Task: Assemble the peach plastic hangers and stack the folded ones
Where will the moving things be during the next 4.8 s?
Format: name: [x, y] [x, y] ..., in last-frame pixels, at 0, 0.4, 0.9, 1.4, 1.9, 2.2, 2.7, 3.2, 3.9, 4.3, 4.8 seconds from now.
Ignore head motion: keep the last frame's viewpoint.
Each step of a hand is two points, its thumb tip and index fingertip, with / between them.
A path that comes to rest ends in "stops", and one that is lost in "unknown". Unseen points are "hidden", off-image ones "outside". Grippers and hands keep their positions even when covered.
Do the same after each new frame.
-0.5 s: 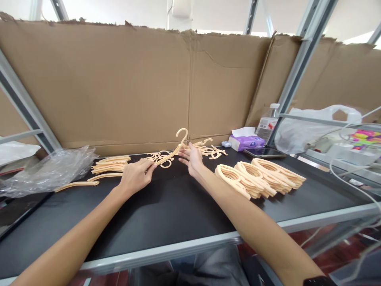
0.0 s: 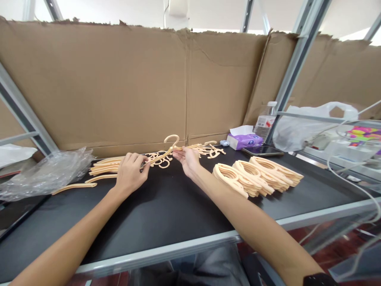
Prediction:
peach folding plastic hanger: [171, 149] [165, 150] [161, 152] [152, 155] [149, 155] [147, 155] [148, 151] [158, 143] [159, 144] [159, 143] [155, 150]
left hand: [149, 163]/[148, 163] [168, 176]/[169, 170] [163, 167]/[163, 157] [162, 162]/[159, 149] [161, 161]/[156, 148] [160, 161]/[155, 148] [159, 160]/[156, 149] [133, 151]/[134, 154] [142, 153]/[141, 148] [134, 150]/[138, 153] [136, 153]/[131, 153]
right hand: [182, 148]/[182, 146] [174, 150]/[175, 148] [172, 152]/[174, 149] [165, 156]/[165, 156] [170, 152]/[170, 154] [168, 152]/[171, 150] [170, 149]/[172, 153] [178, 146]/[180, 149] [179, 146]/[182, 149] [179, 146]/[181, 149] [175, 148]/[178, 152]

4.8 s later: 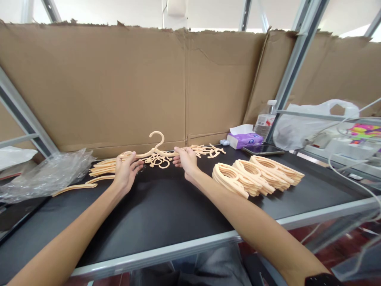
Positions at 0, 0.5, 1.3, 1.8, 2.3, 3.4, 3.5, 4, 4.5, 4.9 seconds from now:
peach folding plastic hanger: [155, 150] [151, 175] [157, 172] [159, 184] [156, 186] [182, 195] [183, 196] [198, 188] [199, 183] [201, 187]
left hand: [136, 153]/[131, 154] [140, 153]/[133, 147] [164, 181]/[159, 160] [163, 187]/[166, 171] [160, 170]/[162, 170] [159, 168]/[161, 170] [159, 169]/[161, 170] [160, 170]/[162, 171] [160, 171]/[162, 171] [131, 168]/[137, 162]
right hand: [175, 148]/[178, 152] [164, 157]/[167, 162] [160, 161]/[160, 168] [163, 158]/[167, 164] [156, 173]/[161, 174] [178, 209]/[189, 201] [183, 209]/[192, 203] [201, 202]/[196, 196] [205, 197]/[198, 193] [139, 212]/[141, 211]

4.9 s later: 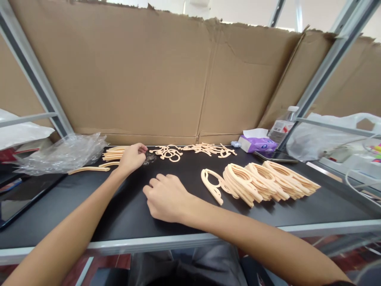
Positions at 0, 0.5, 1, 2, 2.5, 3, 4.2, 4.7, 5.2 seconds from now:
peach plastic hanger hook: [173, 156] [173, 156] [173, 158] [157, 195] [157, 193] [154, 183] [153, 150] stops
curved peach hanger arm: [89, 168] [89, 168] [89, 168] [89, 168] [105, 169] [120, 169] [168, 188] [164, 190] [158, 168]
left hand: [143, 157]/[148, 151] [135, 160]/[139, 158] [139, 158]/[144, 155] [106, 157]/[110, 157] unknown
right hand: [151, 198]/[152, 198] [158, 174]/[162, 171] [161, 170]/[166, 161] [159, 179]/[159, 179] [164, 177]/[162, 176] [164, 168]/[161, 170] [163, 154]/[161, 158] [166, 198]/[160, 189] [161, 169]/[163, 172]

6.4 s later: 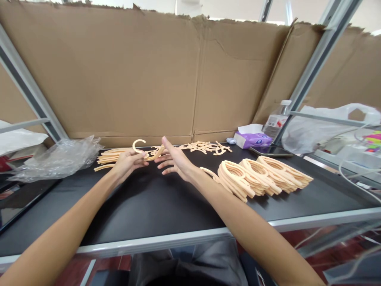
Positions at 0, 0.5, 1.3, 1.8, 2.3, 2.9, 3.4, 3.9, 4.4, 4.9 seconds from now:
peach plastic hanger hook: [138, 149] [141, 149] [149, 166] [154, 170] [154, 172] [154, 169] [152, 165] [147, 154] [143, 149] [146, 145]
curved peach hanger arm: [159, 152] [163, 150] [170, 159] [168, 161] [168, 164] [169, 162] [169, 161] [177, 150] [180, 148] [183, 146]
left hand: [148, 154]/[145, 155] [151, 157]/[148, 157] [155, 168]/[157, 169] [152, 169]/[157, 170] [150, 169]/[157, 171] [150, 168]/[156, 168] [154, 165]/[156, 166] [153, 158]/[148, 153] [160, 163]/[158, 161] [122, 163]/[126, 161]
right hand: [163, 137]/[154, 155] [153, 156]/[154, 156] [166, 162]/[162, 162] [167, 164]/[160, 163] [167, 166]/[159, 165] [165, 164]/[159, 166] [165, 163]/[159, 165] [166, 152]/[164, 152] [166, 153]/[166, 153] [169, 151]/[170, 152]

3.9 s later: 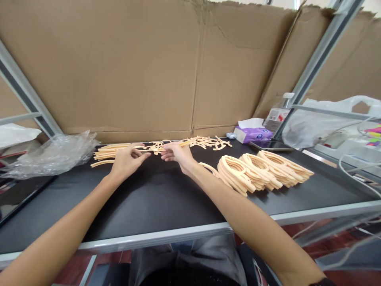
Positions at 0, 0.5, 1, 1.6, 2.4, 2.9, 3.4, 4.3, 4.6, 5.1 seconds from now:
peach plastic hanger hook: [145, 149] [141, 144] [143, 140] [143, 139] [143, 139] [142, 140] [141, 141] [142, 139] [140, 139] [151, 147]
curved peach hanger arm: [105, 162] [105, 162] [109, 162] [123, 162] [134, 159] [132, 166] [139, 169] [142, 156] [142, 155] [147, 153]
left hand: [151, 154]/[146, 148] [158, 159]/[157, 156] [120, 159]/[124, 157] [138, 163]/[139, 164] [148, 158]/[149, 160] [145, 152]/[141, 147] [144, 155]/[137, 156] [149, 154]/[144, 155] [148, 152]/[142, 152] [151, 149]/[149, 148]

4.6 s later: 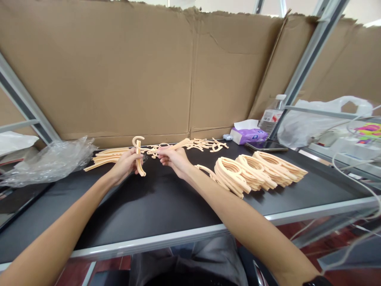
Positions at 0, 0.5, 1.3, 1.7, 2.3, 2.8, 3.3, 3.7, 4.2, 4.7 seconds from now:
peach plastic hanger hook: [137, 144] [149, 152] [134, 142] [134, 144] [148, 150] [151, 148] [162, 139] [160, 139] [161, 141] [157, 142]
curved peach hanger arm: [174, 146] [172, 148] [162, 147] [150, 157] [152, 166] [156, 163] [159, 158] [158, 158] [159, 159] [159, 163]
curved peach hanger arm: [139, 160] [143, 158] [130, 147] [128, 148] [140, 154] [139, 158] [139, 156] [135, 160] [131, 154] [133, 152]
left hand: [145, 156]/[140, 156] [148, 153]/[146, 152] [136, 147]/[133, 145] [135, 148]/[132, 146] [145, 156]/[145, 151] [148, 158]/[145, 157] [146, 155]/[145, 153] [147, 165]/[143, 170] [143, 161]/[144, 159] [145, 161]/[146, 158]
right hand: [157, 152]/[158, 151] [157, 154]/[155, 155] [160, 143]/[163, 143] [154, 154]/[154, 158] [147, 163]/[146, 168] [153, 159]/[150, 160] [156, 153]/[155, 153] [155, 153]/[153, 151] [156, 153]/[155, 155] [152, 155]/[153, 157]

